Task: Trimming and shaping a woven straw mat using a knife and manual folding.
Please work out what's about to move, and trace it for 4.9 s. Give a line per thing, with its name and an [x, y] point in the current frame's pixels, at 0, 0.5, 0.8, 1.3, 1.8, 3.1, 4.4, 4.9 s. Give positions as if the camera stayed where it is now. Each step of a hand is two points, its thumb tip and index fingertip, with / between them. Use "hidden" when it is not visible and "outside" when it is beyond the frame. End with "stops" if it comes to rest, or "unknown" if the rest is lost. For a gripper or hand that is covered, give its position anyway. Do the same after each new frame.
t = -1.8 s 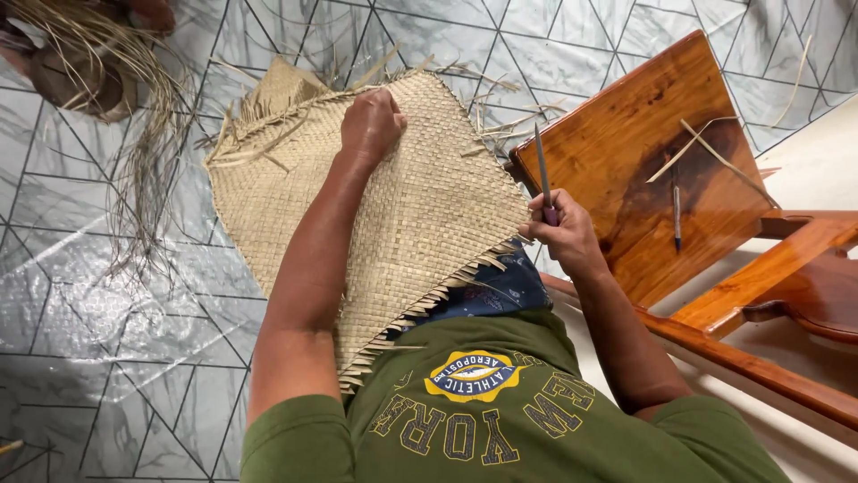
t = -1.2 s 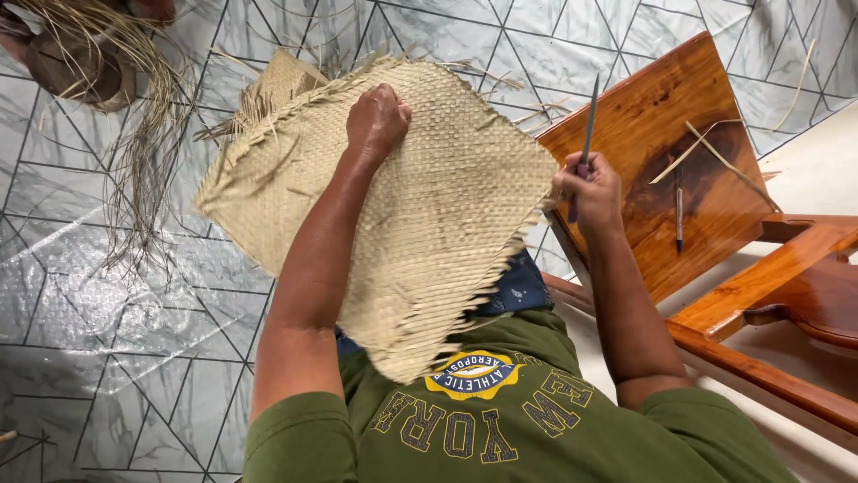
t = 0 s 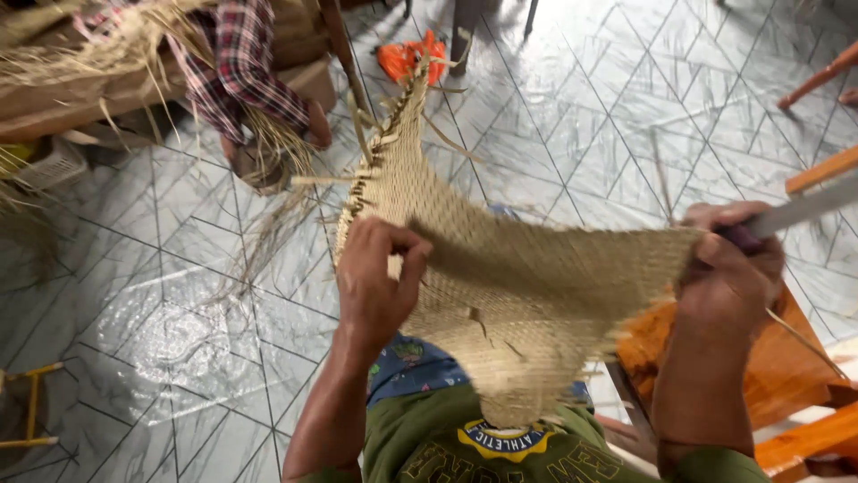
square woven straw mat: [496, 275] [551, 237] [564, 233] [571, 190] [468, 254] [445, 255] [428, 260] [427, 264]
knife with purple handle: [764, 225] [817, 172] [799, 148] [816, 119] [364, 359] [348, 369] [549, 257] [577, 279]
left hand: [421, 242]/[416, 251] [471, 149]/[478, 119] [491, 141]/[486, 123] [486, 41]/[482, 39] [322, 307]/[318, 299] [368, 293]/[354, 301] [359, 324]/[350, 320] [359, 318]/[350, 317]
right hand: [703, 249]/[730, 225] [722, 197]/[759, 161] [711, 177]/[739, 142] [765, 158]/[810, 86] [376, 378]/[374, 356] [363, 389]/[361, 361] [522, 282]/[535, 271] [566, 288]/[561, 283]

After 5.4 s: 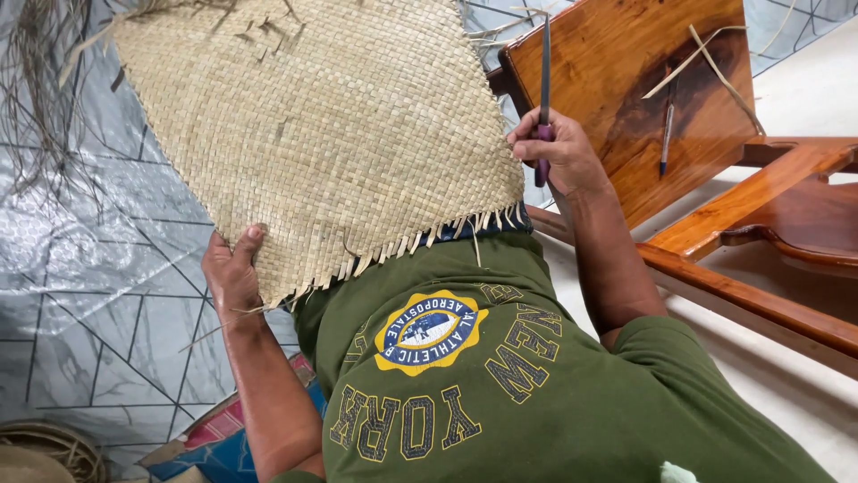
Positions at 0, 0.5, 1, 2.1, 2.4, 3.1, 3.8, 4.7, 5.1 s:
square woven straw mat: [322, 134] [333, 133] [332, 130] [332, 106] [347, 128] [325, 112] [316, 111] stops
knife with purple handle: [544, 111] [539, 117] [548, 110] [527, 127] [511, 104] [556, 99] [530, 128] [544, 97] [491, 158]
left hand: [255, 227]/[242, 223] [257, 231]/[241, 223] [255, 238]/[248, 228] [428, 167]/[415, 150] [484, 133]/[473, 111] [456, 112]/[449, 110] [450, 109]/[444, 111] [444, 107]/[442, 115] [446, 102]/[440, 112]
right hand: [511, 152]/[521, 131] [486, 152]/[511, 137] [516, 130]/[523, 123] [491, 174]/[502, 138] [490, 148]/[497, 112] [546, 105]/[525, 129] [512, 133]/[508, 126] [538, 99]/[531, 75] [489, 173]/[494, 127]

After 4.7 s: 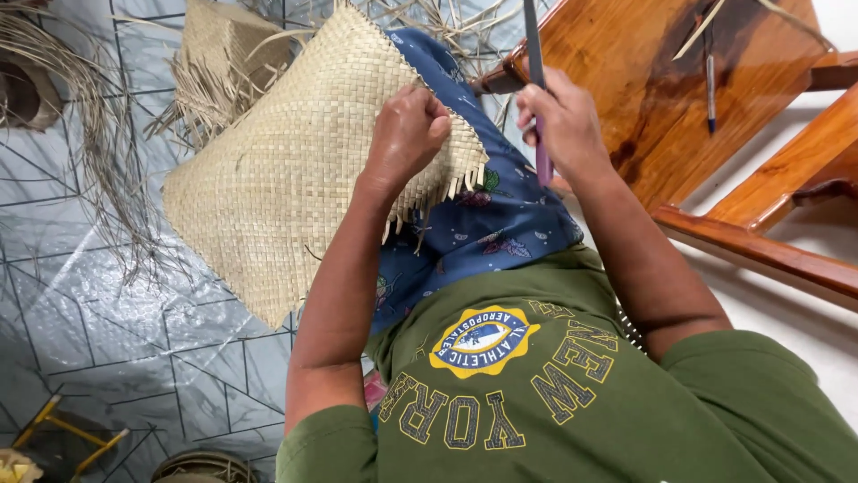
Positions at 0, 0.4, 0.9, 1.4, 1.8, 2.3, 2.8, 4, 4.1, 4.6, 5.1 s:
square woven straw mat: [315, 161] [317, 160] [320, 162] [323, 163] [323, 163] [329, 160] [335, 162] [297, 154] [298, 149] [290, 193] [315, 164]
knife with purple handle: [538, 83] [489, 167] [476, 168] [468, 166] [461, 175] [480, 176] [508, 126] [488, 107] [487, 104] [440, 230] [442, 267]
left hand: [437, 122]/[436, 131] [438, 116]/[435, 127] [436, 115]/[434, 128] [440, 125]/[434, 131] [449, 141]/[440, 141] [416, 122]/[411, 104] [468, 168]/[440, 119] [238, 305]/[239, 295] [229, 286]/[233, 273] [224, 321]/[249, 283] [347, 306]/[345, 303]
right hand: [529, 90]/[520, 62] [489, 184]/[486, 133] [480, 193]/[478, 139] [475, 204]/[476, 148] [472, 198]/[465, 150] [483, 193]/[489, 144] [494, 140]/[496, 130] [483, 132]/[482, 107] [481, 132]/[481, 105] [431, 267]/[426, 239] [458, 278]/[437, 266]

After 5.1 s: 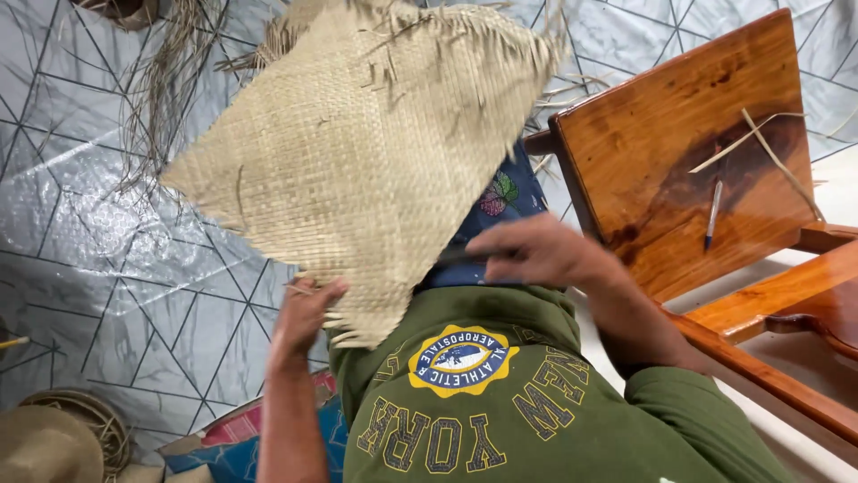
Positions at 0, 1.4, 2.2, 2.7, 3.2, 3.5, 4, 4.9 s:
square woven straw mat: [365, 148] [392, 136] [382, 148] [403, 140] [388, 144] [402, 138] [396, 141] [395, 146]
knife with purple handle: [476, 255] [561, 190] [560, 188] [605, 154] [570, 136] [587, 168] [510, 206] [500, 212]
left hand: [341, 285]/[338, 283] [266, 237]/[247, 221] [257, 248]/[236, 230] [248, 228]/[234, 207] [454, 203]/[433, 199] [474, 210]/[464, 203] [470, 205]/[464, 204] [463, 202]/[458, 200]
right hand: [487, 269]/[473, 253] [540, 209]/[556, 202] [538, 205]/[554, 198] [572, 174]/[589, 165] [552, 155]/[561, 132] [561, 183]/[578, 163] [519, 215]/[505, 185] [515, 217]/[489, 195]

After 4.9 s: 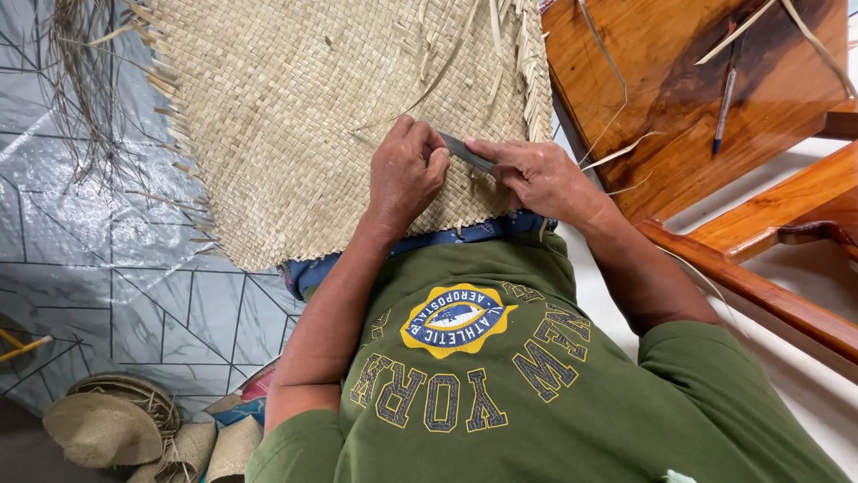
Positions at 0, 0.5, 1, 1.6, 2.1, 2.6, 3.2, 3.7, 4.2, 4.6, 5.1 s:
knife with purple handle: [485, 164] [499, 195] [509, 165] [516, 179] [502, 176] [499, 183] [525, 140] [493, 146] [499, 153] [494, 157] [486, 169]
left hand: [442, 154]/[436, 153] [424, 134]/[426, 129] [482, 172]/[479, 159] [473, 167]/[464, 172] [471, 164]/[464, 166] [459, 147]/[446, 154] [459, 122]/[449, 111] [443, 106]/[437, 112] [444, 103]/[437, 111] stops
right hand: [504, 166]/[470, 145] [525, 196]/[484, 180] [521, 171]/[495, 144] [526, 184]/[501, 153] [506, 182]/[486, 152] [508, 189]/[484, 161] [533, 153]/[517, 110] [500, 154]/[479, 116] [510, 165]/[488, 128] [499, 161]/[489, 111] [490, 180]/[479, 130]

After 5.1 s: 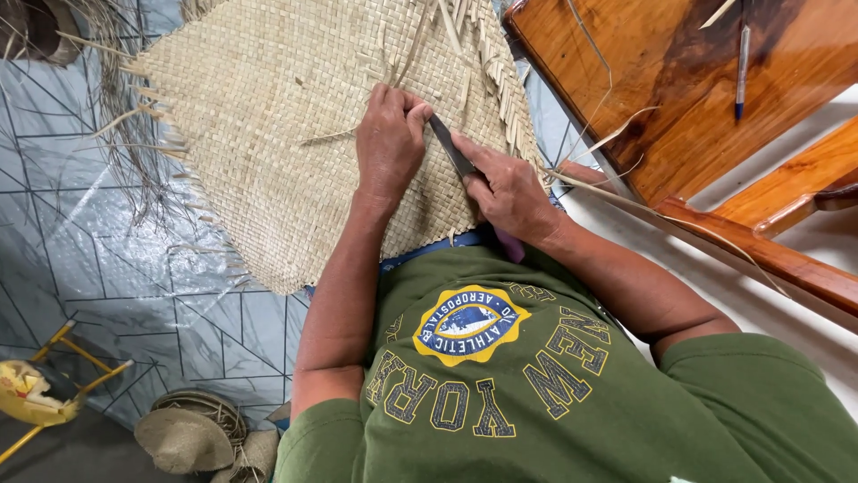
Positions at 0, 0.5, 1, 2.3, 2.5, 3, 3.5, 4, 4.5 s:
square woven straw mat: [322, 121] [326, 128] [323, 118] [255, 103] [254, 102] [267, 102] [278, 97] [286, 99] [286, 92]
knife with purple handle: [468, 172] [489, 165] [561, 110] [507, 183] [513, 168] [496, 185] [492, 183] [484, 180] [481, 176]
left hand: [423, 104]/[414, 117] [433, 111]/[421, 100] [459, 125]/[460, 132] [435, 97]/[417, 109] [435, 100]/[418, 112] [439, 105]/[432, 112] [435, 107]/[432, 117] [439, 106]/[441, 111] [441, 100]/[447, 113]
right hand: [474, 182]/[454, 134] [490, 168]/[479, 122] [561, 115]/[553, 64] [511, 197]/[492, 150] [509, 175]/[498, 120] [491, 175]/[483, 128] [490, 177]/[480, 130] [484, 181]/[486, 118] [480, 178]/[481, 125]

